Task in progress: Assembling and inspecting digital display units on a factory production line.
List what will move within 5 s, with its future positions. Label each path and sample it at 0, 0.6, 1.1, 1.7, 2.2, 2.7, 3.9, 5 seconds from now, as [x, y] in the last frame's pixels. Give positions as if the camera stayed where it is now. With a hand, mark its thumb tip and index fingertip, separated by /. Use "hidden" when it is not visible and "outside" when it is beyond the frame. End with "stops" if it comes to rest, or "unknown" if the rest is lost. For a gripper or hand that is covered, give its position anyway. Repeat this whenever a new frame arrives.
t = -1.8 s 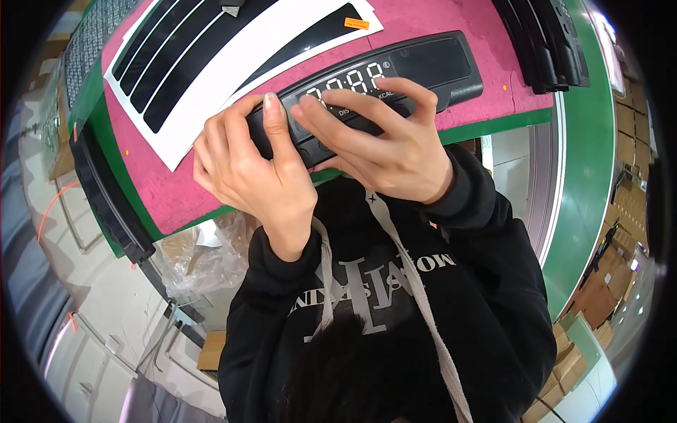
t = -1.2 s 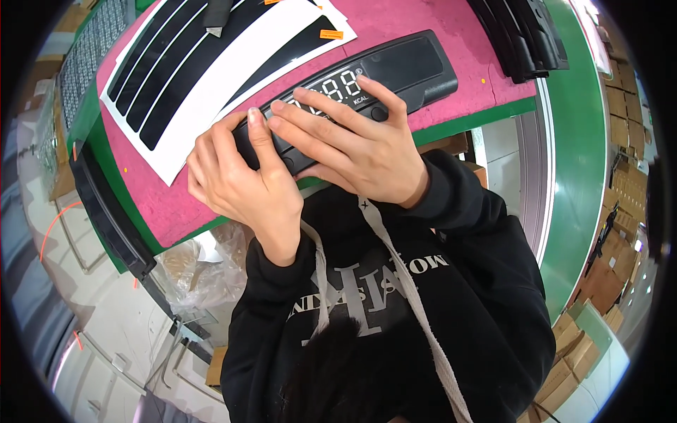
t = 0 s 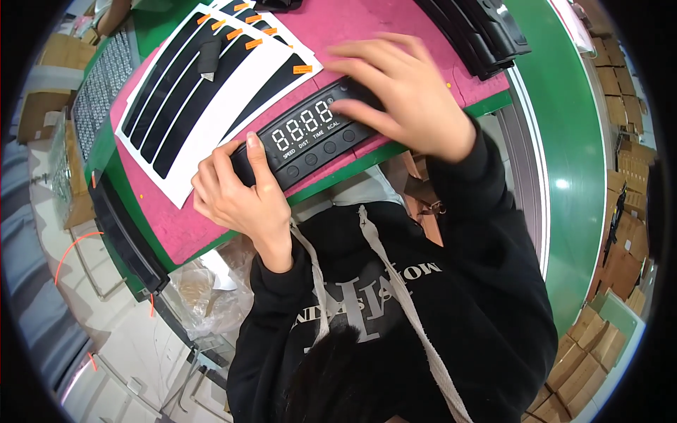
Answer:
black digital display console: [323, 125] [370, 27] [329, 126] [309, 122] [312, 124] [309, 127] [307, 128] [300, 133]
left hand: [260, 137]/[240, 151] [371, 166]/[260, 119] [272, 196]/[243, 121] [270, 193]/[229, 143] [274, 196]/[233, 145] [272, 193]/[232, 148] [264, 186]/[224, 146] [162, 184]/[162, 177]
right hand: [341, 112]/[325, 72] [360, 73]/[381, 35] [343, 162]/[330, 143] [265, 211]/[243, 175] [401, 96]/[394, 73] [386, 116]/[388, 79] [405, 95]/[392, 69] [282, 48]/[272, 17]

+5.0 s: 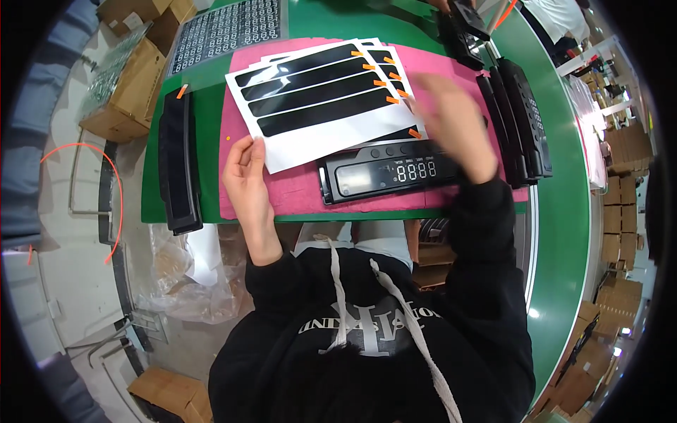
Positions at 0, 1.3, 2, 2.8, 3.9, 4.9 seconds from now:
black digital display console: [407, 169] [407, 169] [400, 175] [389, 181] stops
dark film strip with orange tab: [326, 111] [484, 252] [406, 185] [399, 187] [398, 189] [390, 190]
white backing sheet with film strips: [319, 106] [294, 109] stops
left hand: [259, 140]/[258, 135] [418, 274]/[429, 224] [345, 218]/[339, 210] [344, 220]/[338, 211] [342, 217]/[337, 208] [339, 215]/[337, 200]
right hand: [413, 107]/[417, 82] [513, 301]/[515, 220] [399, 208]/[388, 183] [387, 206]/[375, 184] [388, 204]/[374, 182] [422, 204]/[409, 180]

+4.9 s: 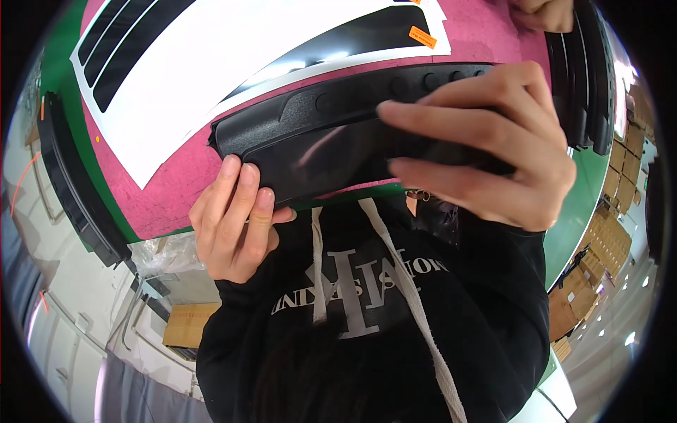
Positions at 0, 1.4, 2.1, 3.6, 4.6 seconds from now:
black digital display console: [370, 127] [384, 117] [379, 109] [361, 111] [408, 101]
dark film strip with orange tab: [370, 148] [390, 133] [403, 127] [401, 127] [440, 121]
left hand: [285, 196]/[270, 190] [278, 204]/[248, 184] [259, 196]/[235, 179] [242, 210]/[223, 189] [400, 142]/[343, 51]
right hand: [429, 189]/[408, 155] [468, 174]/[453, 132] [477, 114]/[487, 113] [484, 141]/[505, 105] [496, 101]/[508, 88]

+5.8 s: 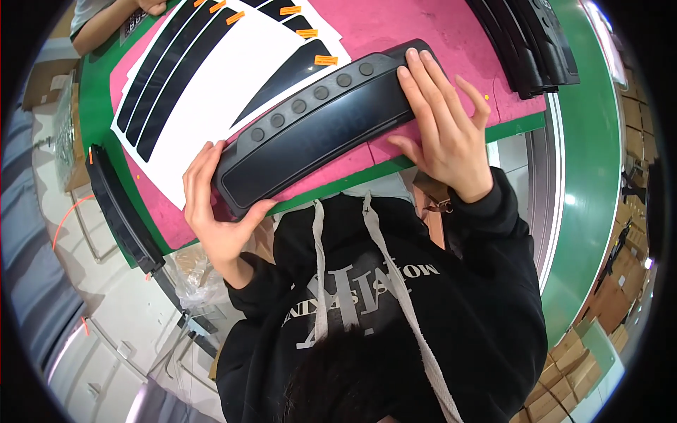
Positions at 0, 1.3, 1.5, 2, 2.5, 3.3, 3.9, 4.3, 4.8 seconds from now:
black digital display console: [323, 122] [307, 99] [315, 110] [339, 104] [94, 190] [112, 207] stops
black digital display console: [550, 26] [550, 26] [550, 26] [550, 26] [550, 26] outside [265, 71] [395, 83] [349, 103]
dark film strip with orange tab: [328, 131] [314, 102] [323, 126] [345, 118] [99, 188] [110, 208] stops
left hand: [276, 195]/[222, 143] [248, 167]/[208, 139] [216, 146]/[206, 151] [287, 171]/[233, 117] [135, 216]/[109, 247] [119, 227]/[97, 265] [300, 135]/[270, 80] [332, 173]/[273, 88] [291, 169]/[264, 105]
right hand: [391, 128]/[403, 71] [416, 73]/[412, 34] [413, 63]/[407, 34] [409, 59]/[403, 45] [451, 41]/[428, 30] [490, 13]/outside [340, 171]/[369, 65] [365, 129]/[359, 75] [355, 168]/[357, 151]

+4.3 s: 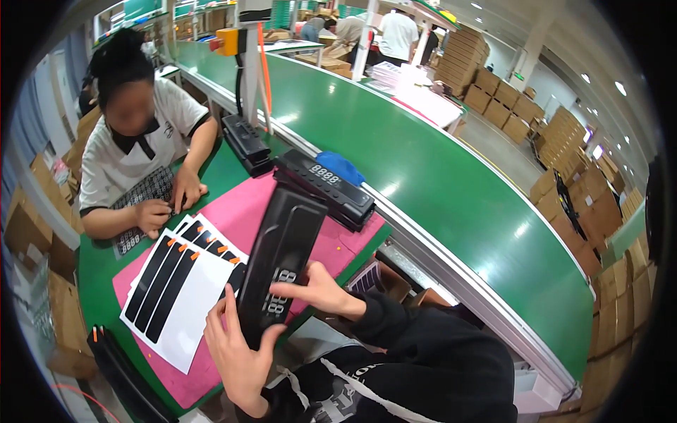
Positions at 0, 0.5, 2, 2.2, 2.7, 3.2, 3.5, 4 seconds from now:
black digital display console: [277, 270] [271, 294] [262, 302] [264, 301] [266, 309] [265, 325] [263, 329] [263, 317]
left hand: [271, 323]/[229, 289] [255, 344]/[226, 309] [247, 352]/[216, 320] [249, 350]/[219, 319] [245, 361]/[213, 326] [237, 370]/[202, 332] stops
right hand: [273, 294]/[264, 274] [289, 326]/[288, 318] [333, 259]/[323, 245] [299, 285]/[284, 272] [297, 295]/[278, 283] [288, 296]/[281, 280] [280, 300]/[273, 286] [287, 300]/[273, 281]

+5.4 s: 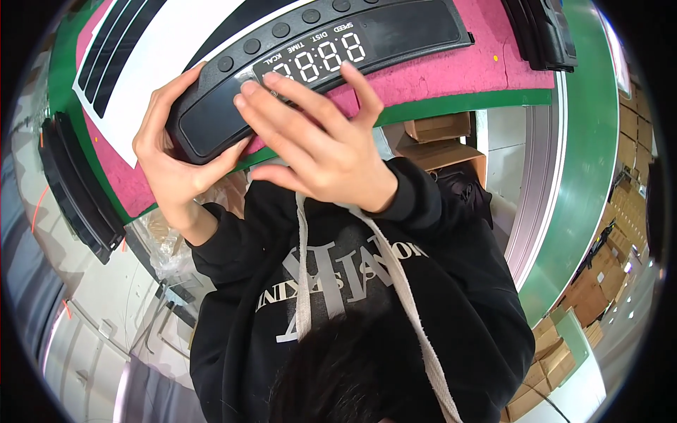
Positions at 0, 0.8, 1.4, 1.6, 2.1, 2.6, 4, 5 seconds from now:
black digital display console: [309, 58] [314, 56] [315, 59] [315, 61] [322, 48] [335, 66] [331, 77] [330, 77]
right hand: [260, 157]/[250, 104] [231, 176]/[202, 140] [376, 85]/[349, 44] [451, 68]/[448, 26] [411, 63]/[402, 23] [416, 80]/[410, 44] [414, 83]/[404, 51] [419, 83]/[405, 50]

